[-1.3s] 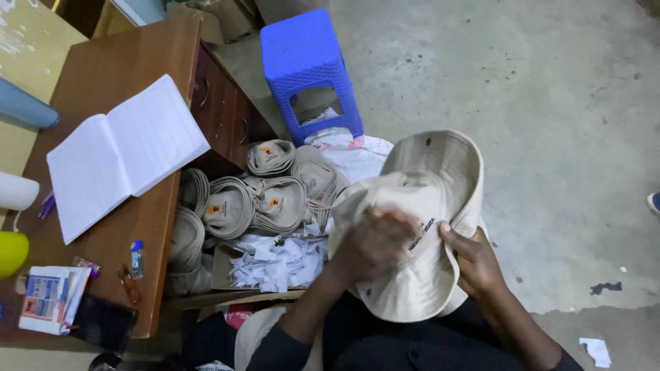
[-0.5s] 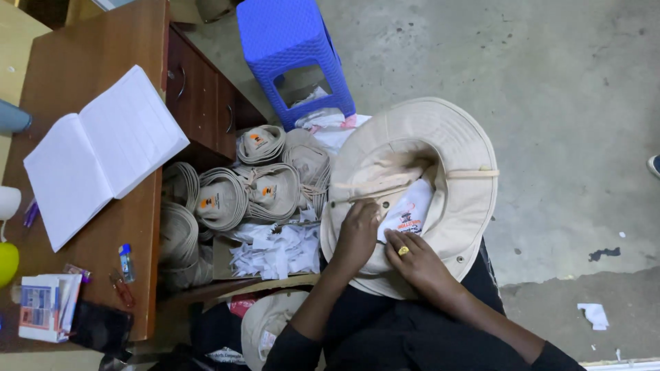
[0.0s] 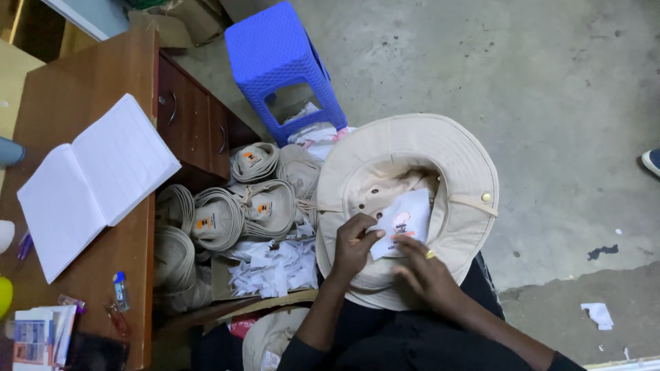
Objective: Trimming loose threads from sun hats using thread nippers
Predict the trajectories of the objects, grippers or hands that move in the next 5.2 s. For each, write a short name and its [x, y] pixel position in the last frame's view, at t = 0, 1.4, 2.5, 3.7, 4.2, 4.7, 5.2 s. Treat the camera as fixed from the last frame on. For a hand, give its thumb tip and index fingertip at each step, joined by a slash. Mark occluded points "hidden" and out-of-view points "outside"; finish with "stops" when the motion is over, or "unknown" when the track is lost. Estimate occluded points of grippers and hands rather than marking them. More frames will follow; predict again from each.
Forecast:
beige sun hat with orange logo: [407, 204] [395, 223] [407, 207] [418, 204] [416, 208] stops
white embroidery backing paper: [400, 224] [388, 254] [330, 261] [386, 247] [380, 269] [390, 267] [383, 268]
left hand: [383, 230]/[378, 229] [382, 244]/[376, 239] [286, 237]/[295, 248] [342, 214]/[344, 220] [391, 232]/[393, 219] [407, 229]/[398, 226] [393, 209]/[386, 211]
right hand: [397, 271]/[396, 248] [392, 232]/[383, 226] [417, 213]/[413, 213] [425, 211]/[420, 215] [409, 219]/[406, 224] [420, 210]/[417, 214] [412, 328]/[418, 341]

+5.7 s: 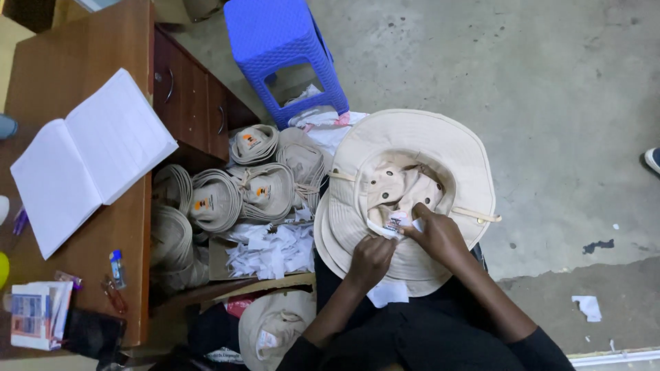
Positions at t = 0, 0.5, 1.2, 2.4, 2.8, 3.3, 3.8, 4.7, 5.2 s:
beige sun hat with orange logo: [411, 194] [408, 198] [301, 294] [260, 336] stops
beige sun hat with orange logo: hidden hidden [391, 223] [392, 227] [389, 226] [389, 225] [394, 202] [384, 217] [391, 213]
white embroidery backing paper: [388, 289] [379, 289] [297, 357] [266, 250] hidden hidden hidden hidden hidden
left hand: [397, 242]/[397, 240] [386, 250]/[388, 228] [303, 331]/[299, 330] [273, 244]/[273, 256] [307, 225]/[312, 219] [350, 200]/[351, 201] [346, 183]/[352, 191] [380, 253]/[378, 222] [341, 240]/[340, 217]
right hand: [398, 230]/[416, 221] [408, 220]/[410, 226] [400, 226]/[400, 233] [402, 237]/[400, 238] [427, 229]/[451, 205] [415, 204]/[413, 187] [453, 218]/[404, 206] [408, 252]/[394, 227] [422, 227]/[415, 212]

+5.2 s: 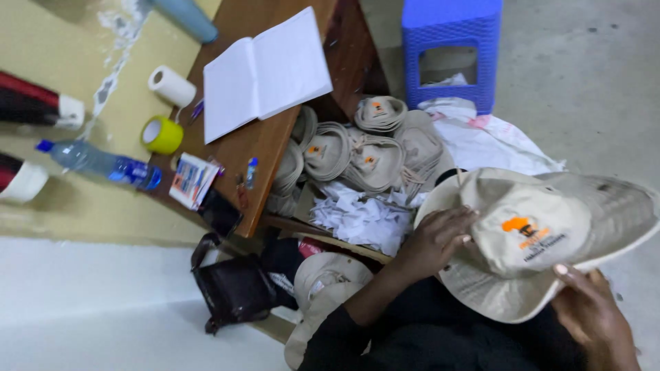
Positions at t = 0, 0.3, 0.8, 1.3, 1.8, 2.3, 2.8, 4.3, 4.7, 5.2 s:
beige sun hat with orange logo: [531, 237] [528, 241] [519, 248] [523, 246] [531, 247] [531, 246] [530, 248] [526, 247] [535, 250] [533, 251]
red thread nippers: [242, 194] [242, 194] [235, 183] [491, 273] [484, 264] [482, 263] [486, 264] [485, 261] [493, 263] [488, 260]
left hand: [465, 238]/[476, 215] [286, 183]/[281, 176] [233, 185]/[228, 188] [482, 282]/[497, 258] [478, 272]/[498, 252] [470, 270]/[498, 251] [475, 270]/[496, 248] [474, 270]/[496, 248] [477, 266]/[505, 249] [465, 266]/[506, 251]
right hand: [559, 269]/[554, 249] [573, 271]/[567, 253] [524, 290]/[527, 254] [531, 288]/[528, 253] [532, 288]/[525, 249] [533, 287]/[533, 246] [534, 288]/[537, 250] [528, 287]/[529, 255] [537, 288]/[535, 249] [533, 288]/[533, 250]

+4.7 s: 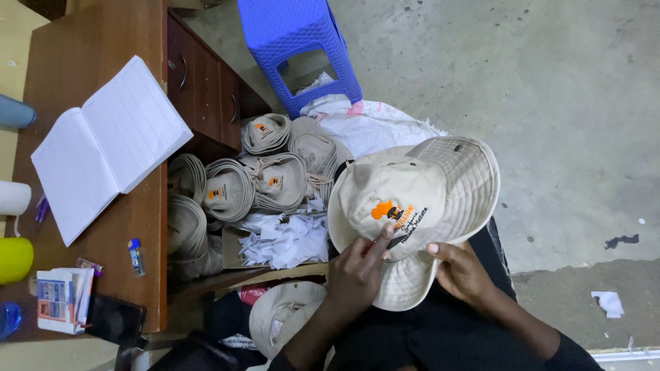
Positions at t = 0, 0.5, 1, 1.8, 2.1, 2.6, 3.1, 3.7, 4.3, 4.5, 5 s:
right hand: [428, 247]/[417, 213] [426, 249]/[416, 214] [425, 249]/[416, 216] [435, 260]/[420, 226] [428, 265]/[416, 228] [431, 265]/[413, 228] [429, 262]/[416, 225] [427, 263]/[416, 226] [427, 254]/[412, 221] [430, 251]/[420, 213] [431, 252]/[419, 214]

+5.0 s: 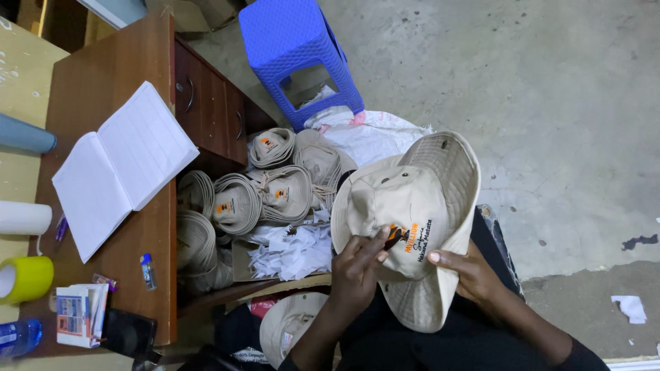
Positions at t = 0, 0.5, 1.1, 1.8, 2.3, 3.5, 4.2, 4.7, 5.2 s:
left hand: [378, 250]/[384, 228] [368, 247]/[389, 232] [371, 246]/[391, 231] [390, 246]/[397, 224] [383, 252]/[397, 236] stops
right hand: [429, 257]/[418, 220] [434, 257]/[416, 220] [432, 255]/[415, 222] [434, 248]/[425, 219] [441, 237]/[426, 218] [424, 247]/[419, 212] stops

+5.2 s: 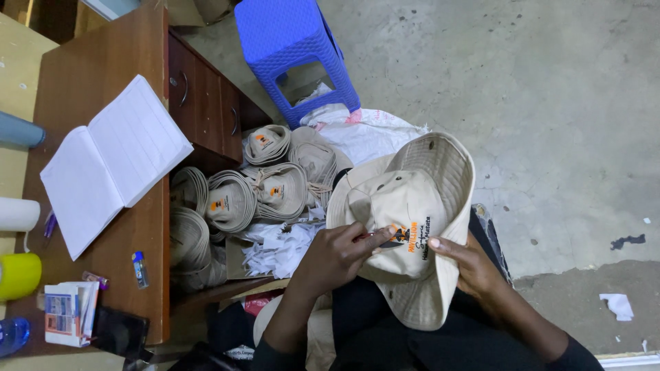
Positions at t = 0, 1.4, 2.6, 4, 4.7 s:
red thread nippers: [377, 239] [379, 244] [381, 242] [382, 238] [393, 259]
left hand: [378, 251]/[393, 235] [378, 253]/[394, 235] [378, 252]/[393, 235] [387, 249]/[401, 233] [388, 266]/[396, 243]
right hand: [416, 248]/[418, 213] [417, 247]/[413, 222] [418, 244]/[416, 220] [411, 244]/[407, 228] [434, 231]/[421, 213]

